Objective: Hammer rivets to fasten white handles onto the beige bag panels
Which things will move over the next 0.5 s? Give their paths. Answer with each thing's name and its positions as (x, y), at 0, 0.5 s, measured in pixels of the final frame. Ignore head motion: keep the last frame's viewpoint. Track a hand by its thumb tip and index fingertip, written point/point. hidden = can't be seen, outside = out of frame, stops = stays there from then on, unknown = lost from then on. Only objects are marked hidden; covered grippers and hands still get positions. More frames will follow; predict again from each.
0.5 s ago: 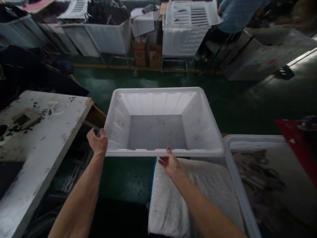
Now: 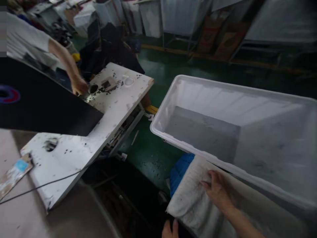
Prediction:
left hand: (174, 216)/(173, 216) outside
right hand: (204, 181)/(207, 174) (201, 184)/(198, 174)

